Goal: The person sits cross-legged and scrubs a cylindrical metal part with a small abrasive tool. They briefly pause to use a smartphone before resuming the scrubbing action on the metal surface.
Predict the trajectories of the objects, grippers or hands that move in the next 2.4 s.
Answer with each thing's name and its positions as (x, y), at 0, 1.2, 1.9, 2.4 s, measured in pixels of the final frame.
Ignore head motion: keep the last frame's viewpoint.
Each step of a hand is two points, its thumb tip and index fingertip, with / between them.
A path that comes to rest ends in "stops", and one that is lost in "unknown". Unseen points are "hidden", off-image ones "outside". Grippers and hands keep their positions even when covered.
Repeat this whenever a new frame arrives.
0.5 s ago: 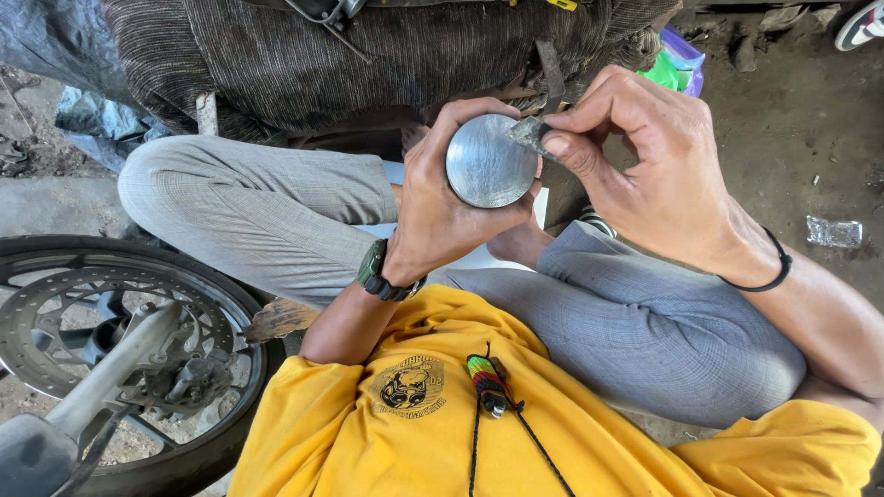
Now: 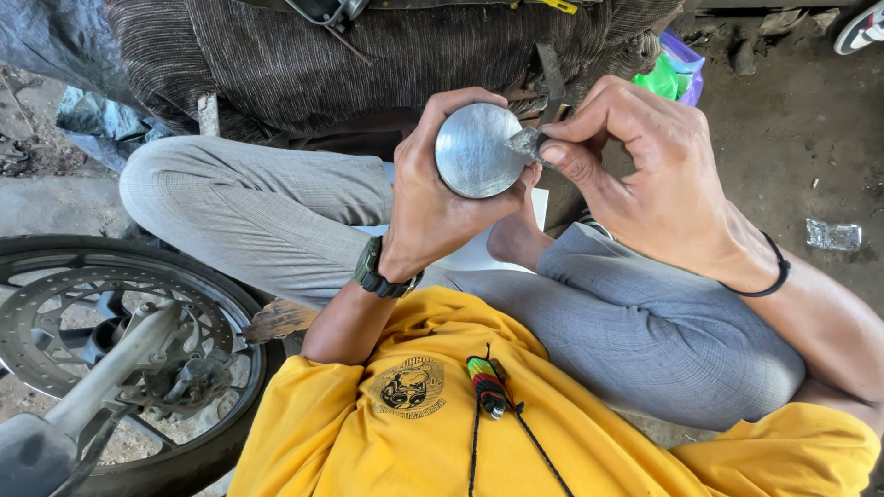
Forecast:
cylindrical metal part: (479, 150) (507, 183) (497, 175) (483, 169)
left hand: (532, 171)/(495, 106) (555, 214)/(514, 134) (550, 198)/(503, 126) (539, 190)/(485, 119)

